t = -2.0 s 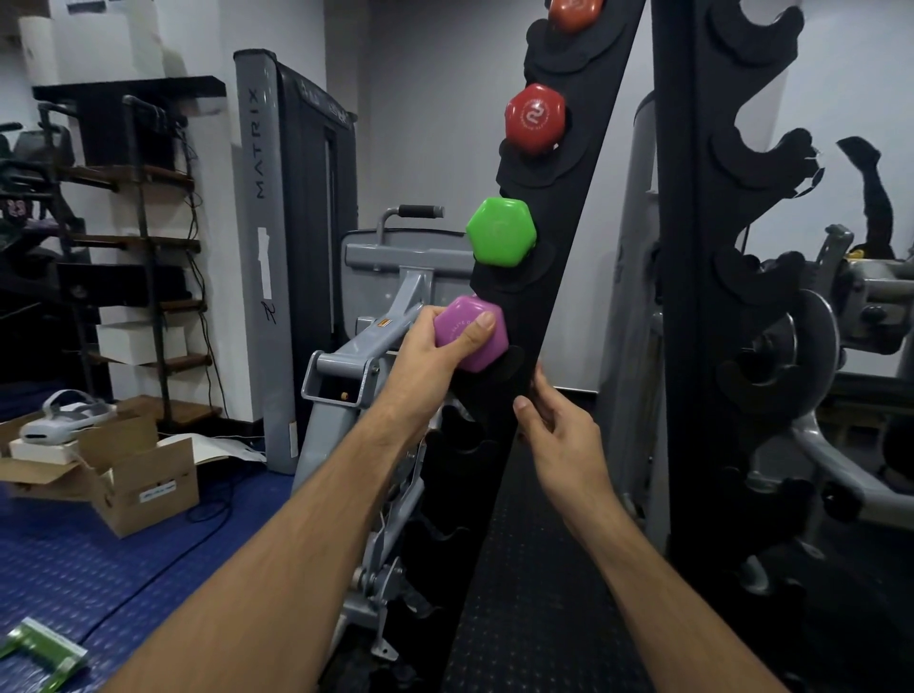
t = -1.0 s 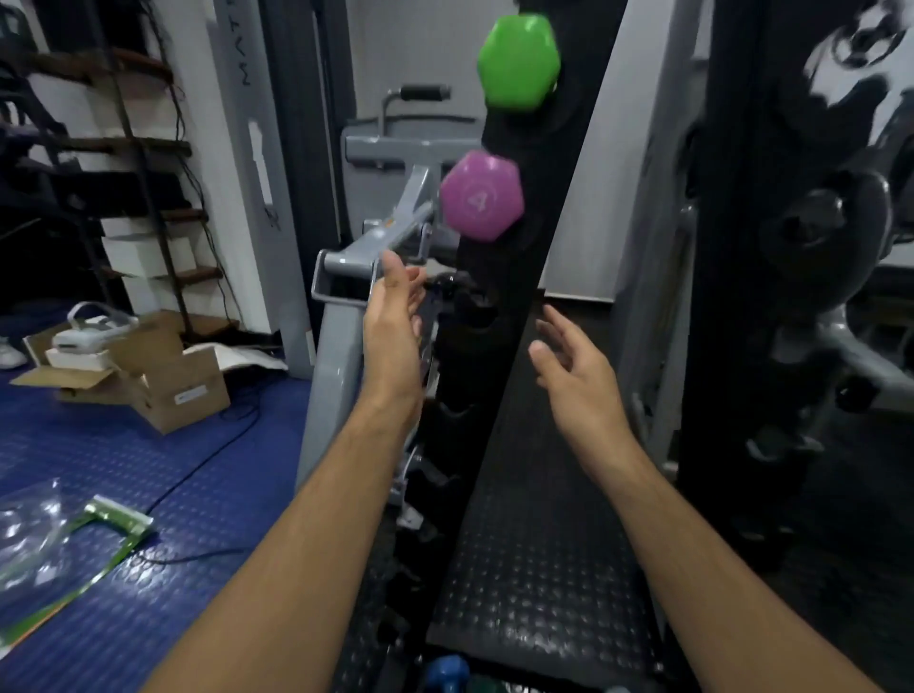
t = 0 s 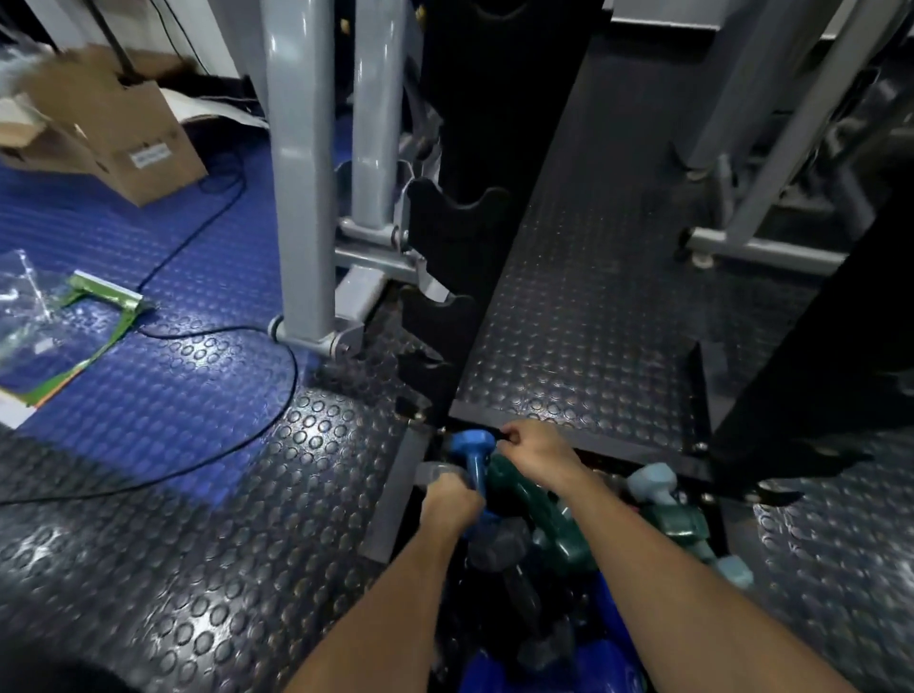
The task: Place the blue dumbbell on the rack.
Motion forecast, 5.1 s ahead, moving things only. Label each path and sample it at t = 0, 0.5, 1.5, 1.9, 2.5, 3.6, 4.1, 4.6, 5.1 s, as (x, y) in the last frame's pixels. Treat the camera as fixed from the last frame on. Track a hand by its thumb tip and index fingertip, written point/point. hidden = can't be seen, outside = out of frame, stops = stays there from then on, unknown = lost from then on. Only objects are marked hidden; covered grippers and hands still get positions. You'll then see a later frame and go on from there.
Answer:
blue dumbbell marked 5: (476, 469) (472, 468) (519, 440) (568, 387) (642, 228) outside outside outside outside
left hand: (479, 502)/(468, 493) (495, 507)/(472, 504) (518, 494)/(493, 459) (537, 429)/(538, 394) (679, 242)/(600, 216) unknown
right hand: (497, 444)/(499, 434) (467, 458)/(470, 425) (527, 429)/(547, 408) (597, 345)/(642, 358) (766, 43)/(670, 199) outside outside outside (725, 18)/outside

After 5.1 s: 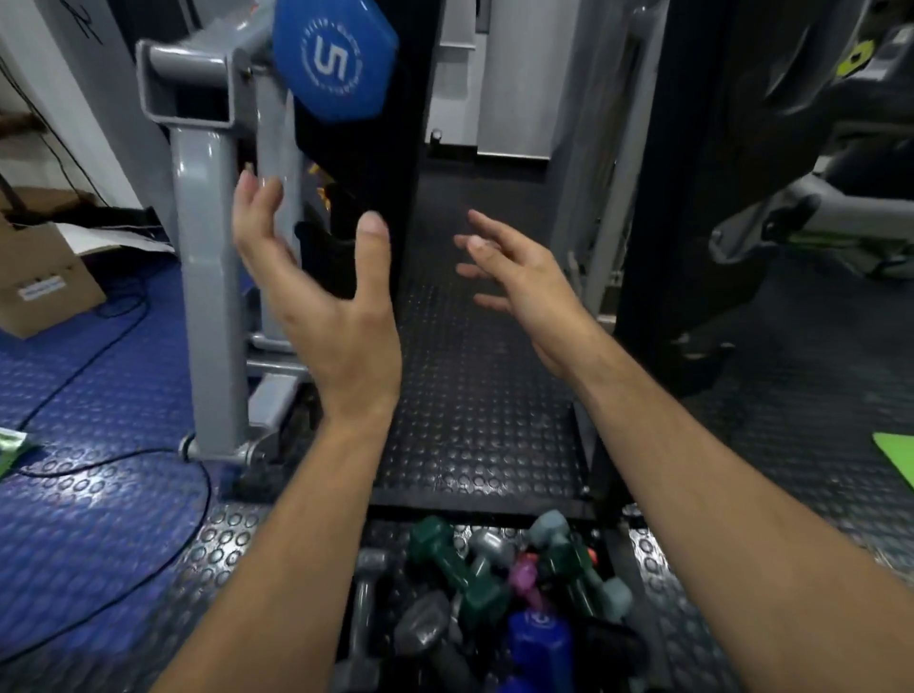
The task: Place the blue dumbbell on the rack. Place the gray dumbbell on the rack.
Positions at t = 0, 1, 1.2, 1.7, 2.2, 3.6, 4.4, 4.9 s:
pale gray-blue dumbbell marked 6: (480, 567) (477, 566) (477, 567) (468, 593) (469, 592) (491, 359) (117, 317) (198, 173)
dark green dumbbell: (457, 570) (462, 571) (462, 569) (438, 514) (430, 527) (418, 526) stops
left hand: (367, 226)/(289, 204) (477, 564)/(464, 568) (472, 559)/(463, 563) (446, 490)/(435, 504) (440, 517)/(416, 515) (472, 410)/(466, 362) (154, 535)/(108, 391) (240, 222)/(198, 190)
right hand: (472, 242)/(471, 213) (485, 544)/(493, 534) (484, 556)/(490, 543) (473, 558)/(490, 534) (476, 552)/(488, 542) (506, 317)/(520, 333) (410, 49)/(417, 83) (416, 62)/(398, 103)

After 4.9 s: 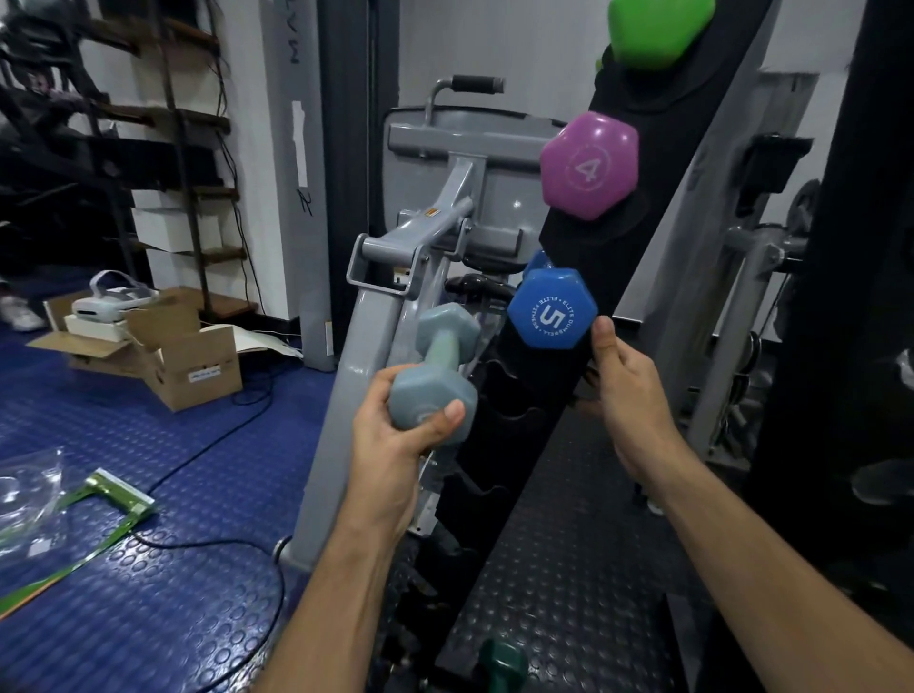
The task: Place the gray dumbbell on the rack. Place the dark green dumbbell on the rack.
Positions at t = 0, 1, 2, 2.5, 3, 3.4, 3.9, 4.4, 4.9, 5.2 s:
pale gray-blue dumbbell marked 6: (438, 369) (511, 413) stops
left hand: (467, 412)/(430, 376) (512, 464)/(492, 336) (539, 414)/(499, 375) (494, 425)/(478, 413) (418, 477)/(434, 483) (402, 624)/(406, 648) outside outside outside outside
right hand: (602, 315)/(568, 324) (599, 316)/(566, 321) (592, 322)/(569, 325) (595, 344)/(578, 343) (574, 464)/(572, 452) (498, 620)/(492, 617) outside outside outside (462, 684)/outside

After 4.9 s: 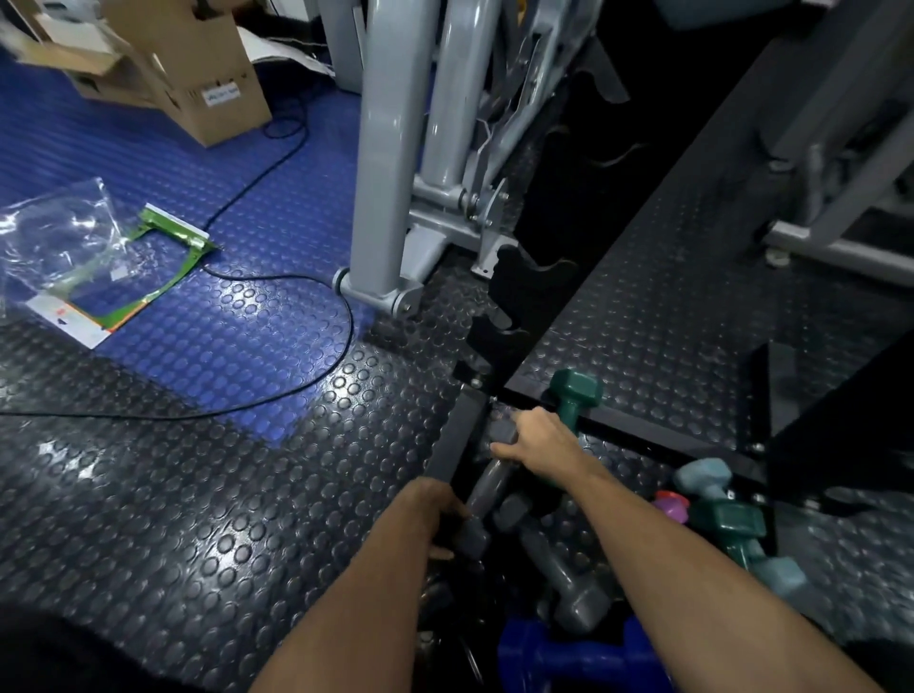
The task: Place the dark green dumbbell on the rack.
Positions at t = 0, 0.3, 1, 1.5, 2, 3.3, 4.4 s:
dark gray dumbbell: (487, 487) (521, 443) (599, 297) (343, 41) outside (610, 139) (601, 148)
left hand: (465, 523)/(456, 524) (500, 449)/(488, 463) (563, 329)/(533, 284) (245, 190)/(259, 108) (548, 81)/(463, 34) (646, 121)/(598, 41) (575, 445)/(544, 458)
right hand: (491, 447)/(515, 442) (539, 401)/(582, 418) (716, 203)/(646, 291) (801, 42)/(684, 97) (718, 97)/(657, 109) (719, 111)/(681, 109) (577, 387)/(592, 366)

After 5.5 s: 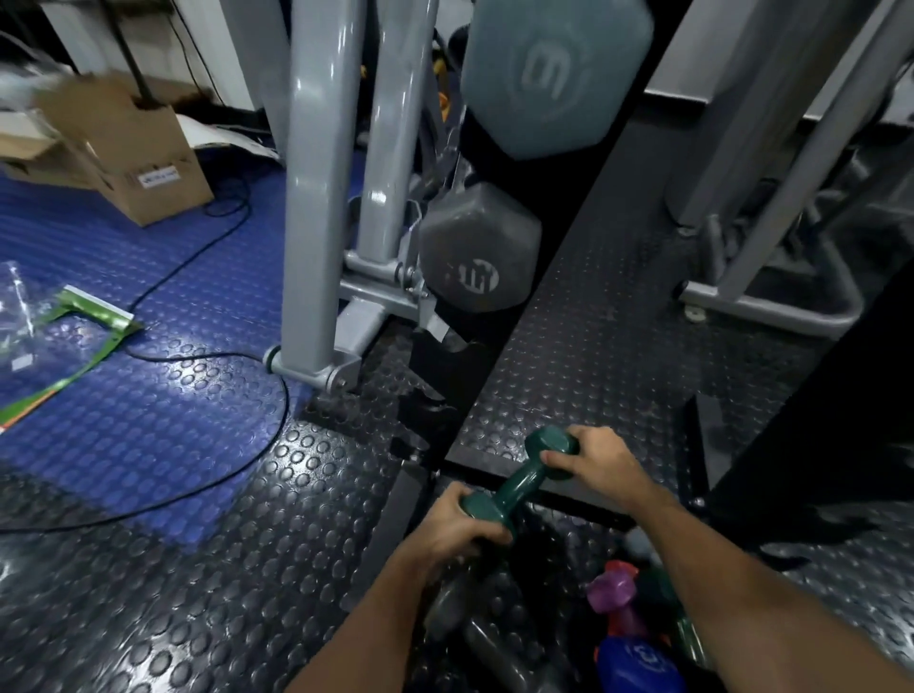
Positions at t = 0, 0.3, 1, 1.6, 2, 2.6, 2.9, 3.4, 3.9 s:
dark green dumbbell: (520, 483) (513, 468) (311, 513) (313, 275) (397, 276) (407, 289) (409, 289) (412, 294) (423, 304)
left hand: (513, 546)/(484, 509) (504, 505)/(496, 470) (379, 555)/(349, 471) (384, 378)/(352, 307) (419, 377)/(412, 297) (429, 372)/(423, 272) (422, 369)/(402, 209) (430, 365)/(403, 180) (422, 388)/(400, 260)
right hand: (543, 456)/(561, 461) (542, 439)/(572, 469) (543, 307)/(516, 333) (554, 244)/(500, 268) (548, 256)/(502, 271) (549, 268)/(516, 272) (549, 278)/(520, 279) (539, 228)/(513, 246) (525, 237)/(513, 234)

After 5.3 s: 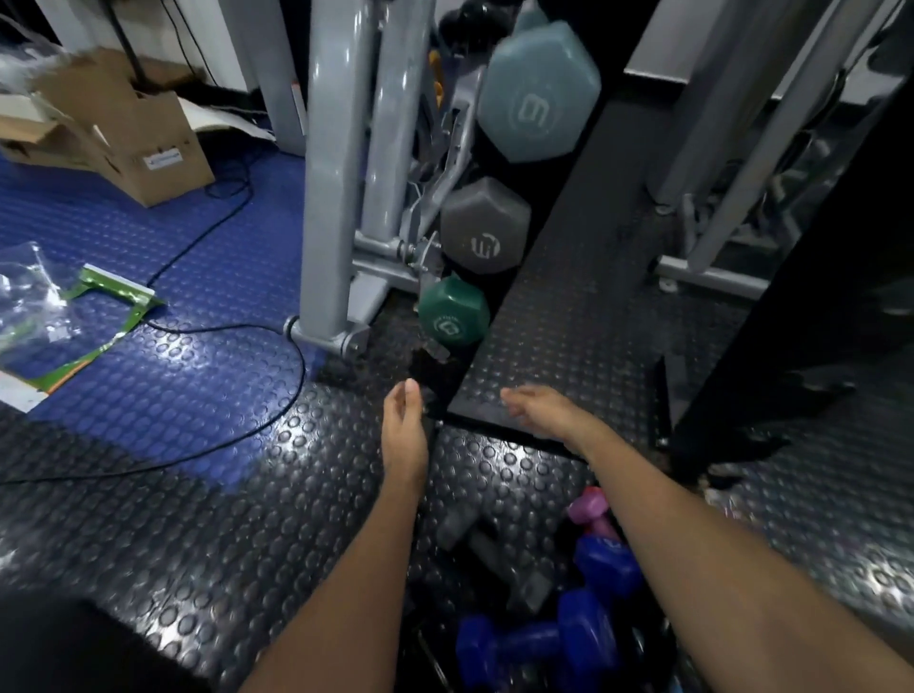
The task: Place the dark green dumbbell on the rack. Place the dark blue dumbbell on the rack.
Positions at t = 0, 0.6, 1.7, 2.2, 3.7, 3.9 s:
dark blue dumbbell: (534, 642) (534, 642) (498, 549) (512, 453) (378, 445) (352, 417)
left hand: (412, 384)/(409, 383) (565, 515)/(552, 547) (509, 476)/(514, 485) (474, 397)/(495, 404) (358, 438)/(352, 445) (333, 421)/(322, 422)
right hand: (500, 393)/(502, 401) (558, 513)/(562, 512) (548, 491)/(548, 509) (538, 449)/(529, 472) (494, 352)/(475, 363) (496, 328)/(483, 334)

